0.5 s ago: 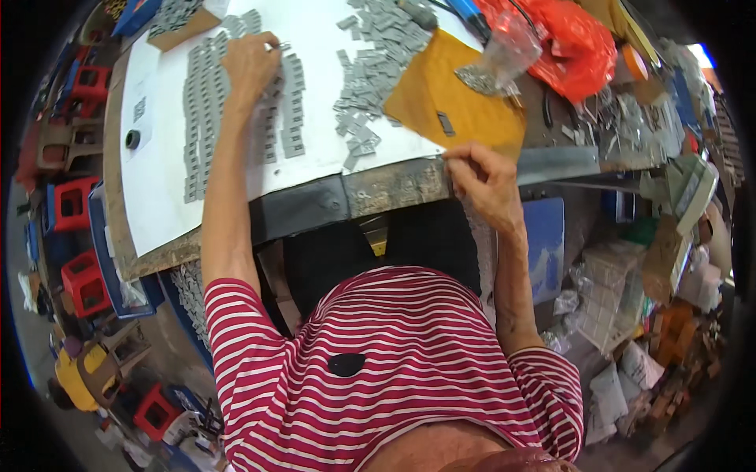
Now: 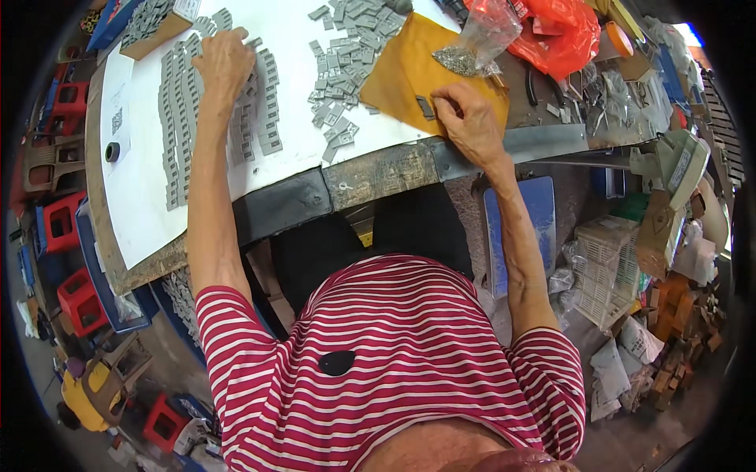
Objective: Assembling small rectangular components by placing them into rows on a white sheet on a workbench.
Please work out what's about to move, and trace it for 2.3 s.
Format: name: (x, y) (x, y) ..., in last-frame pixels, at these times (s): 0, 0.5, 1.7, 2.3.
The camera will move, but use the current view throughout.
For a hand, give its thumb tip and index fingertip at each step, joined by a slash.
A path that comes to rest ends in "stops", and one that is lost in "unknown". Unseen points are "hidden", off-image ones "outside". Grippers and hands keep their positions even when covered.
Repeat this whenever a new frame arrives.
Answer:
left hand: (241, 50)/(243, 39) (298, 116)/(301, 102) (325, 151)/(320, 136) (338, 157)/(334, 143)

